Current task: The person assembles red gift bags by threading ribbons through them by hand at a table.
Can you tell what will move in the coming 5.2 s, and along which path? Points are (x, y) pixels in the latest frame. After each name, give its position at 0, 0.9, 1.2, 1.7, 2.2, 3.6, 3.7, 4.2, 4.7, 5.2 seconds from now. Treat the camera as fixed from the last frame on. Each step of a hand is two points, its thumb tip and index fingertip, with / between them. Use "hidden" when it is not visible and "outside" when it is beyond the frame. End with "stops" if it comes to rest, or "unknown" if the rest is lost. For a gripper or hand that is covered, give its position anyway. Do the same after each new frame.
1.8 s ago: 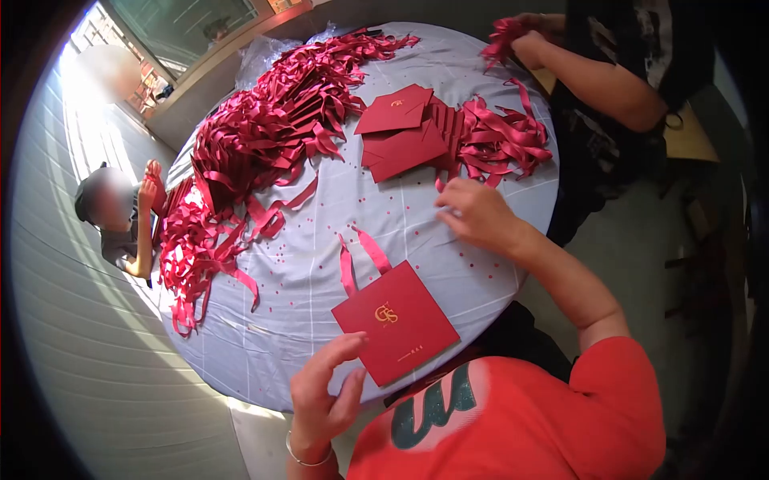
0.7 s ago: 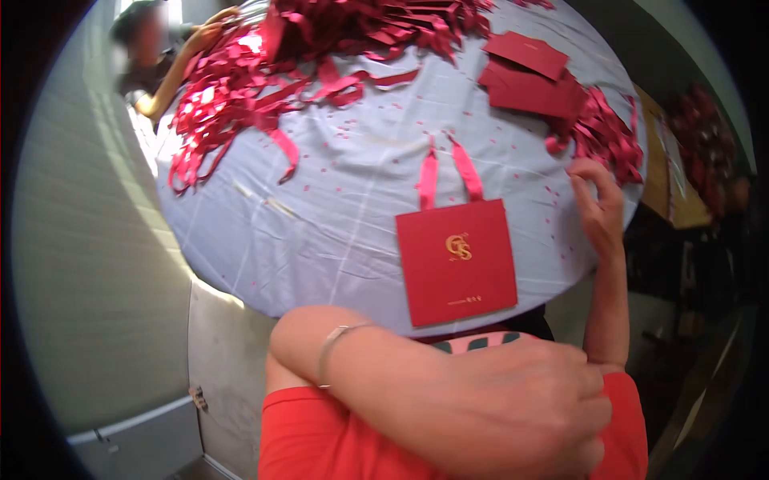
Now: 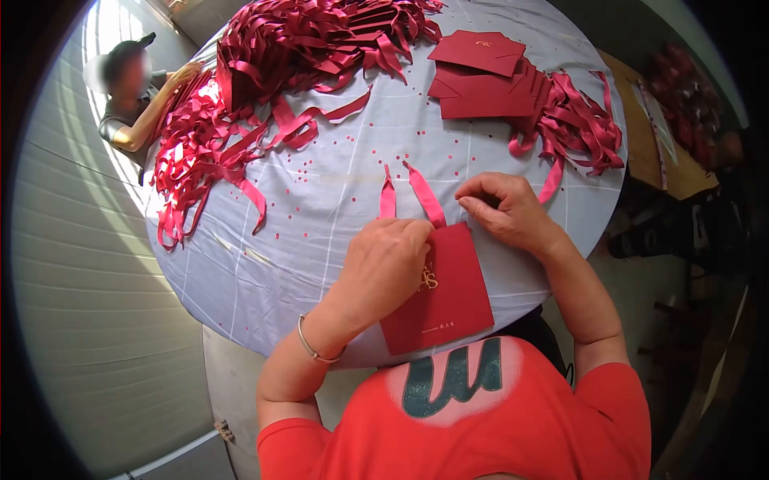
single pink-red satin ribbon: (552, 184) (528, 182) (522, 184) (511, 190) (501, 193) (486, 219) (463, 235) (473, 220) (458, 223) (462, 259)
right hand: (465, 199)/(462, 194) (464, 248)/(457, 237) (453, 252)/(450, 240) (449, 246)/(443, 239) (435, 246)/(433, 240) (423, 244)/(440, 246) (409, 214)/(422, 222) (400, 156)/(412, 158) (457, 233)/(454, 212) (503, 291)/(482, 263)

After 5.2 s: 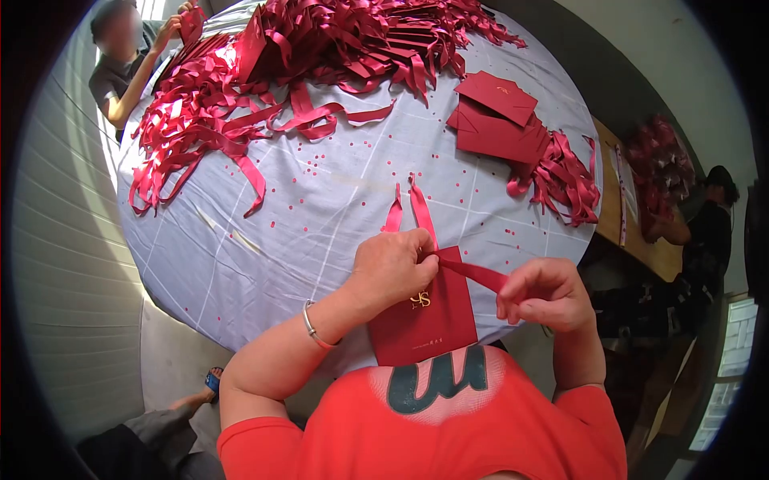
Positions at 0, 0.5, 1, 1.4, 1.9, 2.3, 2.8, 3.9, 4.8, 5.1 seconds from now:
red gift bag with gold logo and ribbon handle: (423, 310) (423, 310) (423, 310) (420, 309) (418, 306) (415, 309) (407, 309) (409, 316) (427, 314) (436, 313)
single pink-red satin ribbon: (483, 276) (491, 267) (477, 283) (480, 278) hidden hidden hidden (450, 330) (459, 291) (425, 285)
right hand: (515, 306)/(500, 281) (525, 295)/(519, 277) (494, 277)/(491, 272) (503, 254)/(500, 249) (443, 261)/(443, 252) (437, 258)/(438, 250) (414, 281)/(416, 274) (402, 277)/(401, 272) (432, 273)/(422, 269) (414, 278)/(409, 276)

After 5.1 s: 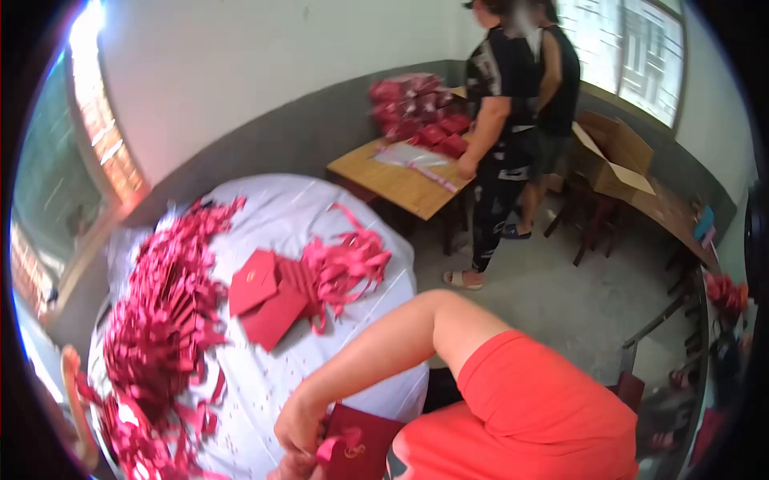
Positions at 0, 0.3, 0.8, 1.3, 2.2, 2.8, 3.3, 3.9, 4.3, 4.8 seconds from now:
red gift bag with gold logo and ribbon handle: (361, 448) (344, 453) (345, 453) (345, 453) (348, 458) (328, 468) (329, 468) (285, 452) (152, 449) (201, 441)
single pink-red satin ribbon: (329, 448) (356, 446) (330, 439) (328, 438) (324, 436) (314, 442) (310, 444) (261, 422) (127, 414) (184, 420)
left hand: (315, 462)/(312, 458) (317, 466)/(309, 457) (316, 462)/(308, 459) (305, 452)/(303, 462) (295, 432)/(295, 433) (260, 436)/(265, 431) (245, 434)/(257, 431) (219, 444)/(225, 436) (209, 465)/(218, 445) (226, 445)/(234, 439)
right hand: (318, 453)/(318, 453) (319, 456)/(315, 453) (264, 406)/(264, 399) (319, 405)/(327, 398) (311, 416)/(302, 402) (311, 420)/(303, 409) (304, 420)/(292, 406) (266, 414)/(249, 398) (129, 392)/(124, 379) (212, 397)/(204, 378)

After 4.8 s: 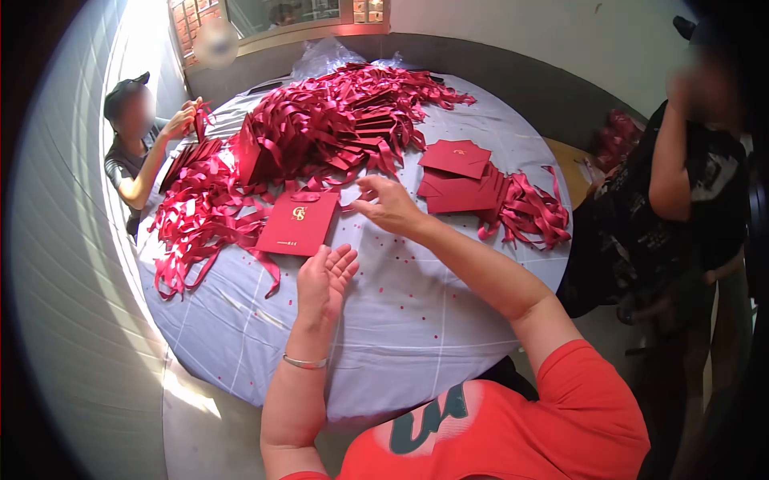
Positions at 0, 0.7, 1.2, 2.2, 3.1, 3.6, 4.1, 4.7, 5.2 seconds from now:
red gift bag with gold logo and ribbon handle: (298, 223) (298, 223) (298, 223) (298, 223) (280, 204) (168, 228) (160, 251) (150, 272) (159, 262)
single pink-red satin ribbon: (305, 197) (305, 197) (305, 197) (305, 197) (282, 171) (139, 185) hidden hidden hidden
flat red gift bag without handles: (455, 158) (434, 173) (403, 307) (392, 325) (380, 324) stops
large bunch of red satin ribbons: hidden hidden hidden hidden hidden (279, 216) (248, 218) (201, 117) (207, 215)
left hand: (323, 246)/(334, 248) (354, 252)/(355, 246) (395, 283)/(394, 271) (383, 276)/(374, 279) (280, 232)/(287, 238) (184, 259)/(184, 248) (177, 272)/(179, 265) (168, 288)/(170, 279) (175, 279)/(179, 273)
right hand: (354, 202)/(360, 183) (444, 213)/(441, 173) (431, 341)/(406, 305) (415, 333)/(395, 301) (306, 198)/(315, 204) (297, 214)/(313, 177) (219, 258)/(229, 227) (192, 89)/(196, 97) (190, 250)/(205, 207)

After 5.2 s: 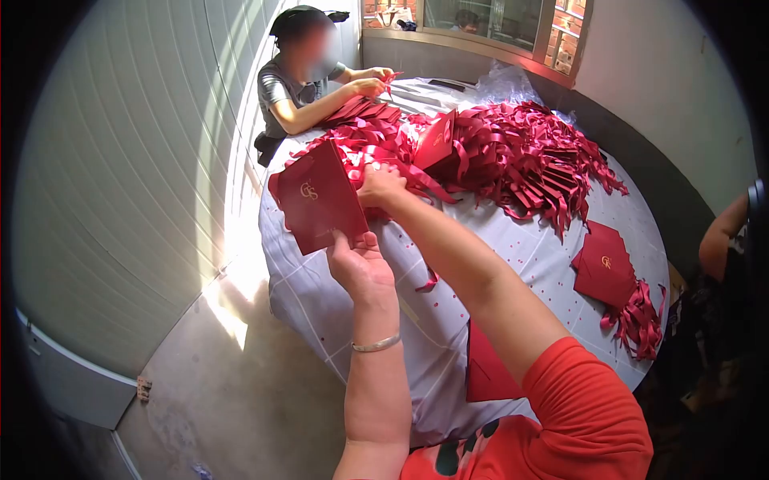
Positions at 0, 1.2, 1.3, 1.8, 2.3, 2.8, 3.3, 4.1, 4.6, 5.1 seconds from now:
red gift bag with gold logo and ribbon handle: (321, 198) (357, 200) (363, 197) (364, 189) (317, 203) (317, 208) (286, 221) (314, 207) (367, 198) (455, 205)
single pink-red satin ribbon: hidden hidden hidden hidden (280, 193) (279, 200) (244, 218) (271, 198) (372, 181) (468, 172)
large bunch of red satin ribbons: (387, 180) (682, 209) (688, 242) (633, 312) (635, 321) stops
small bunch of red satin ribbons: hidden hidden hidden hidden (423, 212) (408, 192) (393, 182) (412, 189) (600, 165) (689, 256)
left hand: (332, 225)/(337, 221) (350, 224)/(360, 221) (355, 225)/(364, 222) (358, 222)/(364, 219) (326, 229)/(332, 222) (327, 232)/(334, 225) (305, 240)/(309, 233) (332, 232)/(336, 224) (364, 224)/(366, 217) (432, 232)/(436, 230)
right hand: (345, 201)/(376, 169) (704, 194)/(691, 187) (705, 228)/(695, 221) (637, 323)/(643, 307) (492, 268)/(498, 251) (382, 202)/(380, 192) (377, 155)/(368, 149) (410, 168)/(413, 165) (617, 154)/(612, 153) (705, 251)/(704, 246)

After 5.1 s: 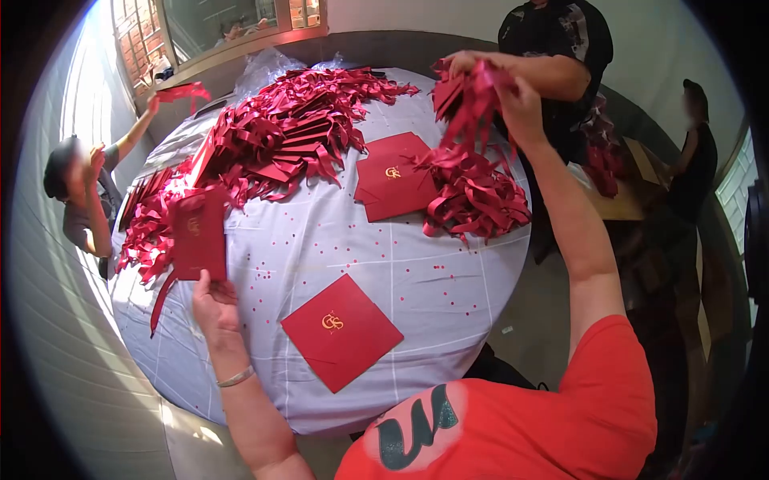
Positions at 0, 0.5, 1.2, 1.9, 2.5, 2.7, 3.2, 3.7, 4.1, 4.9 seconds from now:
red gift bag with gold logo and ribbon handle: (199, 235) (267, 233) (259, 233) (204, 224) (248, 238) (256, 237) (258, 231) (263, 222) (261, 218) (269, 211)
single pink-red satin ribbon: (192, 202) (279, 198) (267, 196) (204, 180) (257, 211) (267, 211) (272, 207) (275, 204) (268, 191) (278, 186)
flat red gift bag without handles: (341, 331) (341, 331) (341, 333) (352, 335) (350, 337) (349, 337) (349, 341) (348, 342) (346, 343) (358, 337)
small bunch of red satin ribbons: (481, 102) (458, 174) (462, 168) stops
left hand: (201, 268)/(204, 263) (257, 258)/(258, 249) (261, 259)/(261, 250) (227, 257)/(225, 244) (230, 261)/(235, 258) (243, 263)/(239, 261) (217, 244)/(219, 238) (257, 223)/(231, 192) (273, 228)/(247, 187) (355, 287)/(354, 282)
right hand: (490, 84)/(488, 80) (474, 194)/(479, 173) (344, 333)/(353, 278) (353, 306)/(351, 278) (354, 305)/(354, 285) (356, 306)/(356, 285) (356, 307)/(356, 286) (356, 304)/(355, 285) (356, 306)/(354, 286) (360, 291)/(356, 276)

